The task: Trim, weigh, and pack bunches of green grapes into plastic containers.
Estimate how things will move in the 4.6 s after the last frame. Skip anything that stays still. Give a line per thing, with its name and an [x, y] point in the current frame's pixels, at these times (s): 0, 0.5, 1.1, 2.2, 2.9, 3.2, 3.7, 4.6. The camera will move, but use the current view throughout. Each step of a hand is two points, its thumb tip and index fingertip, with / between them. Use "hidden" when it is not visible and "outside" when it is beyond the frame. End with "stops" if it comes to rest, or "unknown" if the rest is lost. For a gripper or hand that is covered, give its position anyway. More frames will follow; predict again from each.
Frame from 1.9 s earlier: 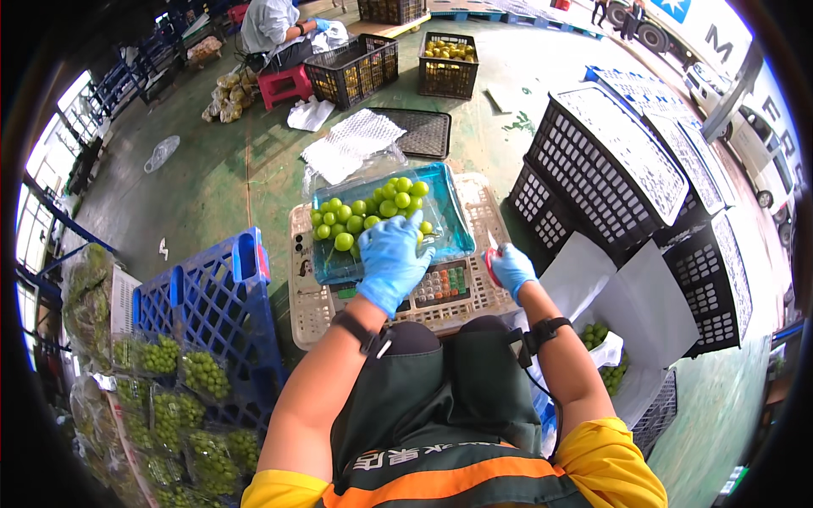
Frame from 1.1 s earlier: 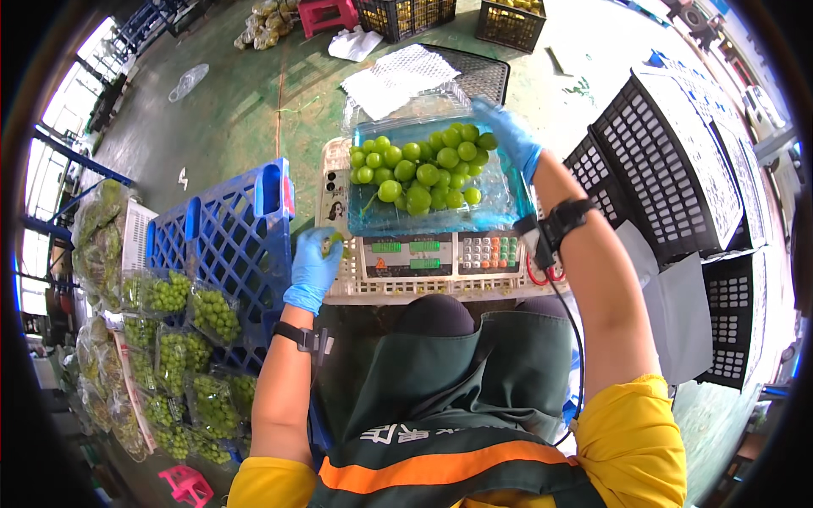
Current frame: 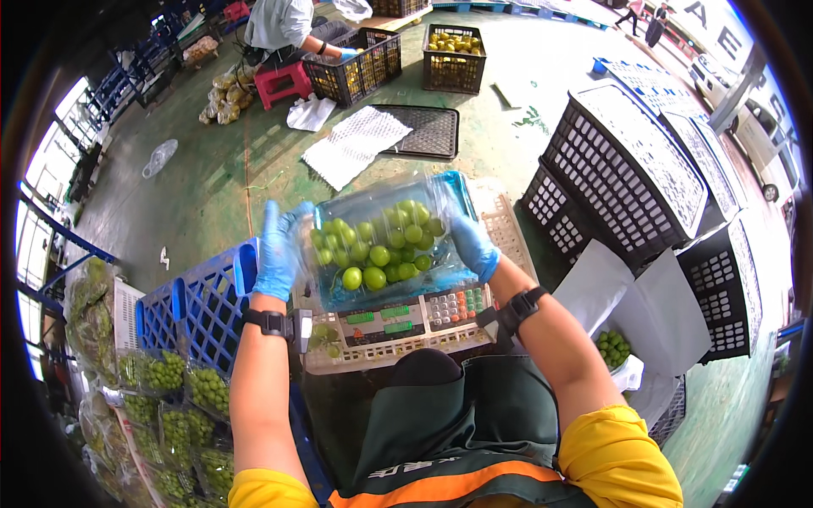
clear plastic clamshell container: [379, 241] [378, 248] [373, 249] [168, 391] hidden hidden hidden hidden
bunch of green grapes: [379, 244] [378, 241] [382, 237] [167, 391] hidden hidden hidden hidden
left hand: [275, 210]/[299, 205] [313, 272]/[304, 253] [337, 280]/[345, 280] [207, 392]/[218, 384] [433, 375]/[446, 358] [460, 376]/[477, 364] [446, 371]/[464, 365] [576, 432]/[603, 350]
right hand: [443, 208]/[438, 188] [449, 241]/[453, 218] [465, 233]/[461, 244] [635, 368]/[628, 373] [656, 458]/[650, 471] [585, 469]/[584, 473] [618, 483]/[610, 489] unknown

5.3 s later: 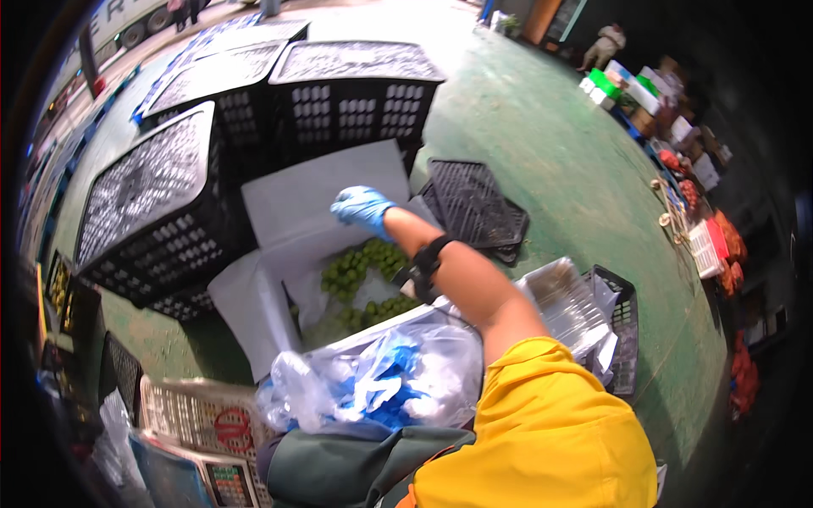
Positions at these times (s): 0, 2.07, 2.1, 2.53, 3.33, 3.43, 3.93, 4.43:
clear plastic clamshell container: [124, 451] [181, 490] [181, 491] [178, 498] stops
bunch of green grapes: [343, 273] [169, 506] stops
bunch of green grapes: [343, 326] [343, 326] [343, 326] [343, 326] [343, 326] [343, 326] [336, 331] [334, 305]
right hand: [335, 208]/[338, 215] [132, 464]/[133, 472] [136, 464]/[137, 471] [146, 454]/[161, 448] [377, 254]/[382, 259] [375, 261]/[378, 262] [373, 321]/[368, 322] [396, 300]/[387, 296]

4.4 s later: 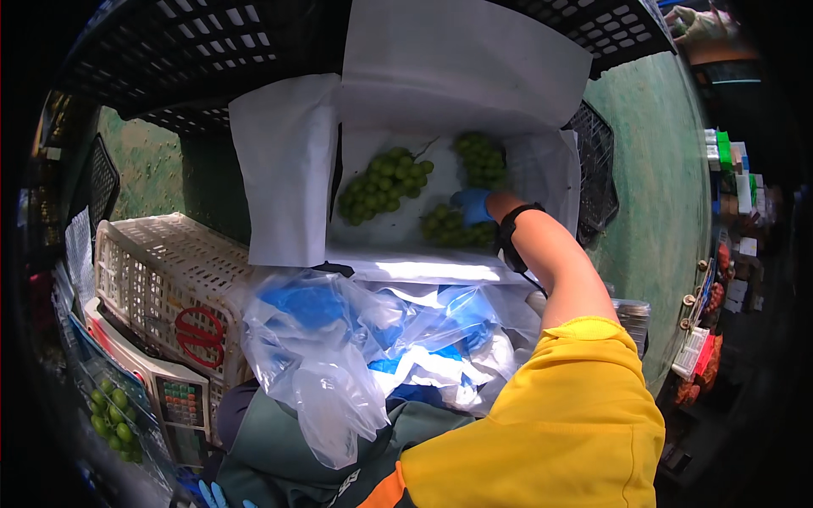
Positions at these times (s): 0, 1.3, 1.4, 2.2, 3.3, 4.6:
red-handled scissors: [197, 333] [197, 333] [197, 333] [197, 333] [197, 333] [175, 468]
bunch of yellow-green grapes: [457, 225] [213, 474] [195, 487] [141, 447] [133, 470] [125, 469]
left hand: [245, 498]/[213, 485] [220, 507]/[162, 473] outside/[152, 458] [166, 462]/[140, 459] [135, 477]/[113, 467] [97, 465]/[92, 453]
right hand: [462, 219]/[451, 205] outside outside [130, 390]/[126, 387] [163, 310]/[162, 288] [192, 504]/[163, 477]

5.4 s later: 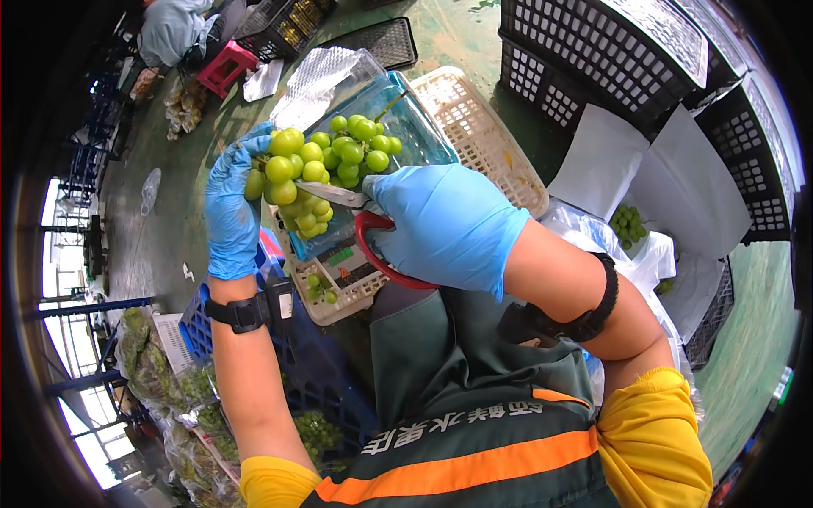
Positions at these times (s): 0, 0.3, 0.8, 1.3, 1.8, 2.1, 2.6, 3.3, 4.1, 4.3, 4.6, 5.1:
red-handled scissors: [372, 216] [394, 209] [396, 209] [391, 208] [401, 241] [420, 267] [441, 244] [504, 174] [509, 186] stops
bunch of green grapes: [360, 146] [360, 146] [360, 146] [360, 146] [360, 146] [360, 146] [360, 146] [360, 146] [360, 146] [360, 146] [360, 146] [322, 153]
bunch of yellow-green grapes: [295, 182] [319, 180] [335, 184] [338, 181] [343, 187] [343, 187] [343, 187] [349, 181] [370, 176] [328, 200] stops
small cluster of green grapes: hidden hidden hidden hidden hidden hidden [380, 163] [409, 151] [407, 146] [381, 131] [195, 191] [277, 254]
left hand: [243, 148]/[264, 140] [299, 148]/[315, 141] [325, 157]/[338, 152] [334, 157]/[343, 151] [383, 250]/[409, 231] [396, 220]/[422, 205] [402, 199]/[444, 182] [393, 158]/[413, 126] [390, 135]/[392, 125] [370, 123]/[375, 108] [196, 188]/[185, 181] [271, 254]/[267, 250]
right hand: [382, 228]/[395, 210] [401, 226]/[410, 207] [406, 219]/[422, 205] [395, 211]/[411, 197] [401, 232]/[421, 224] [402, 228]/[417, 217] [410, 215]/[424, 210] [503, 176]/[510, 166] [510, 135]/[513, 131] [508, 120]/[505, 115] [430, 92]/[403, 63] [401, 127]/[388, 113]

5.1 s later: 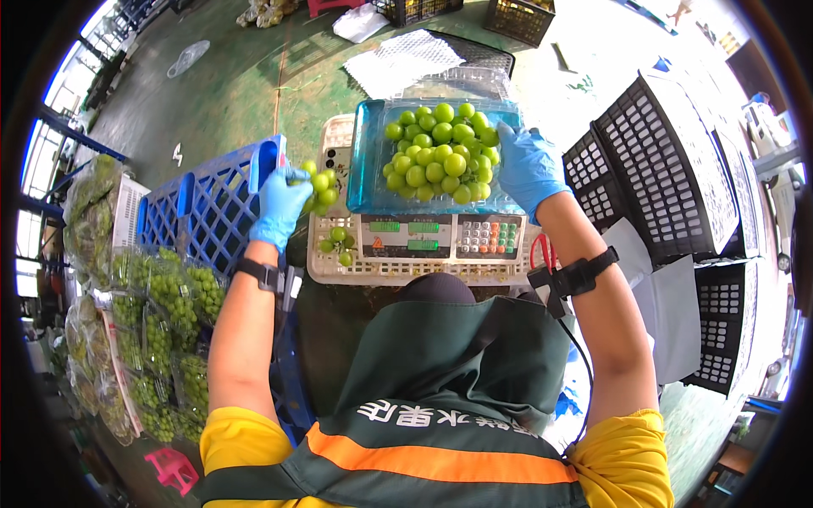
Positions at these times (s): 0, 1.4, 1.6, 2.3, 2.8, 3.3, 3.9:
clear plastic clamshell container: [441, 150] [441, 150] [441, 150] [437, 147] [446, 153] [450, 150] [434, 165]
bunch of green grapes: [442, 130] [439, 128] [441, 128] [446, 128] [444, 129] [444, 131] [407, 151]
bunch of yellow-green grapes: [434, 173] [454, 161] [468, 156] [468, 156] [442, 173] [425, 184] [351, 253]
small cluster of green grapes: [318, 188] [335, 203] stops
left hand: [306, 185]/[303, 178] [476, 191]/[463, 137] [470, 194]/[459, 130] [348, 54]/[370, 63] [372, 183]/[367, 161] [390, 179]/[397, 180] [356, 218]/[374, 205]
right hand: [513, 155]/[507, 136] [490, 150]/[489, 149] [499, 156]/[493, 154] [511, 153]/[508, 140] [526, 188]/[524, 175] [534, 188]/[519, 204] [541, 176]/[527, 157]

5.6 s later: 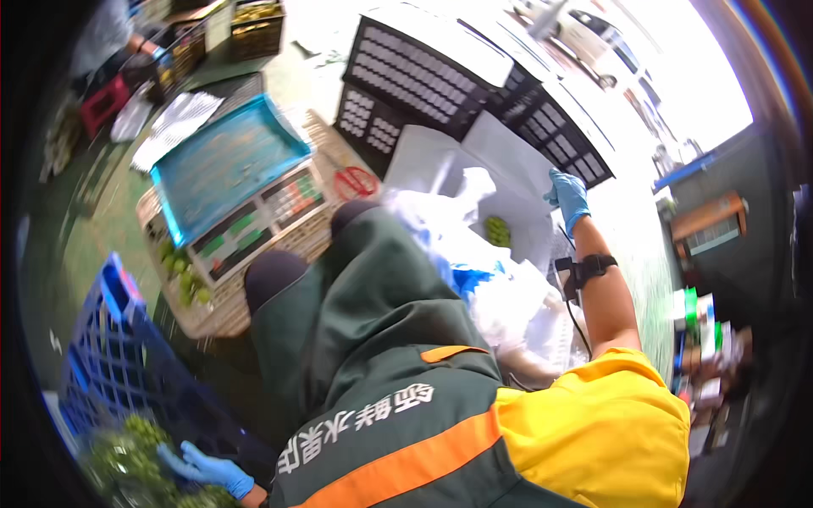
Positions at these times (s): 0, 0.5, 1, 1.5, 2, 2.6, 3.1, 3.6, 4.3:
clear plastic clamshell container: hidden [558, 328] [559, 333] [564, 329] [649, 181] [393, 86] [209, 131] [197, 161] [198, 171]
bunch of green grapes: [457, 212] [457, 212] [457, 212] [457, 212] [457, 212] [457, 212] [457, 212] [457, 212] [502, 181]
left hand: [179, 444]/[158, 444] [307, 307]/[311, 287] [325, 293]/[331, 274] [323, 293]/[333, 277] [441, 276]/[427, 167] [317, 200]/[278, 156] [174, 178]/[164, 165] [173, 205]/[172, 196] [170, 225]/[165, 213]
right hand: [552, 168]/[549, 187] [555, 258]/[557, 264] [515, 317]/[513, 325] [560, 307]/[559, 310] [644, 195]/[643, 189] outside/[366, 5] [532, 147]/[527, 147] [470, 222]/[468, 214] [514, 183]/[513, 187]

